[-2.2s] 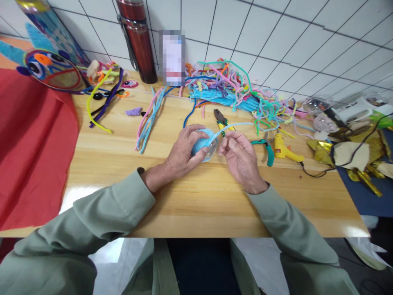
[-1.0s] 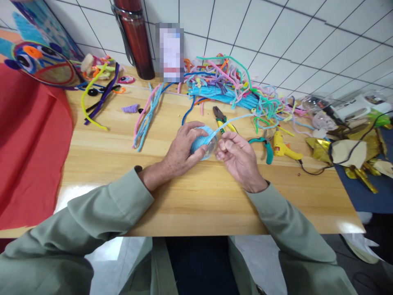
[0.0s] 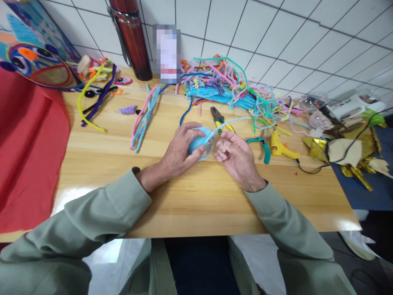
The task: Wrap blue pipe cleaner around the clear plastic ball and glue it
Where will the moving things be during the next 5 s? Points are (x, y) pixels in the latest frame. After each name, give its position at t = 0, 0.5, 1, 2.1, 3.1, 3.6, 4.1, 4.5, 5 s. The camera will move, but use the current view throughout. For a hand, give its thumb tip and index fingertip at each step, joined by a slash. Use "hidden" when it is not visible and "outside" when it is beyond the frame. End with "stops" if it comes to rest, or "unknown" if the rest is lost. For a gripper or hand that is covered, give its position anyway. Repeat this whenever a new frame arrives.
left hand: (202, 147)/(204, 136) (203, 147)/(204, 137) (203, 148)/(205, 136) (203, 147)/(204, 135) (219, 163)/(218, 164) (218, 163)/(217, 167) (222, 165)/(218, 170) stops
right hand: (220, 143)/(221, 137) (225, 140)/(222, 138) (214, 149)/(208, 141) (212, 151)/(203, 139) (221, 156)/(222, 160) (219, 159)/(220, 162) (221, 160)/(222, 164) (223, 160)/(222, 163) (221, 162)/(223, 164)

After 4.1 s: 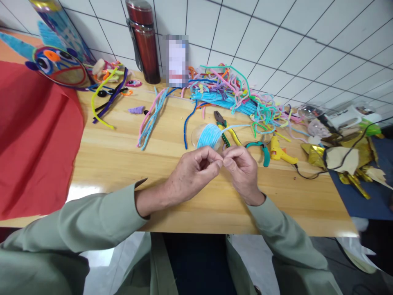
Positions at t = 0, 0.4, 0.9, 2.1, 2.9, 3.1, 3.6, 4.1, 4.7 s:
left hand: (224, 163)/(220, 168) (225, 163)/(222, 168) (225, 166)/(220, 168) (224, 169)/(222, 170) (217, 171)/(221, 174) (215, 170)/(220, 175) (223, 169)/(219, 174) (220, 169)/(220, 172) (217, 168)/(216, 173)

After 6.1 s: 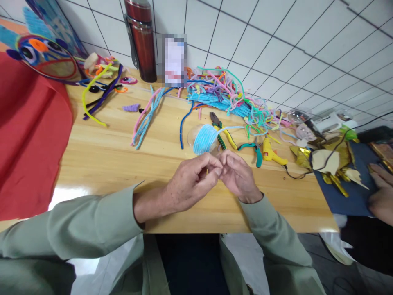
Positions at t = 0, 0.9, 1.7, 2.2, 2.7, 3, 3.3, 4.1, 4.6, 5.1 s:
yellow hot glue gun: (270, 152) (270, 152) (270, 152) (270, 152) (269, 152) (268, 150) (297, 146) (231, 163) stops
left hand: (218, 171)/(219, 174) (210, 150)/(209, 125) (204, 149)/(202, 128) (203, 144)/(199, 126) (207, 156)/(204, 126) (207, 152)/(200, 125) (209, 153)/(204, 128) (210, 157)/(205, 128) (211, 158)/(208, 128) (211, 159)/(208, 129)
right hand: (227, 156)/(225, 165) (228, 158)/(226, 156) (213, 159)/(207, 147) (254, 149)/(252, 143) (271, 159)/(273, 149) (273, 156)/(270, 149) (279, 149)/(283, 143) (231, 163)/(223, 154) stops

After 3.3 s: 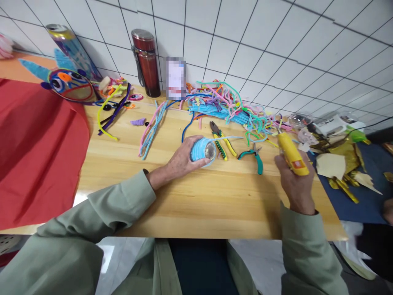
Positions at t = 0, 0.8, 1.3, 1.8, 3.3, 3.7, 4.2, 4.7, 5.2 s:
yellow hot glue gun: (293, 154) (228, 170) stops
right hand: (276, 157)/(280, 150) (229, 171)/(221, 162) (228, 171)/(221, 163) (229, 172)/(222, 165) stops

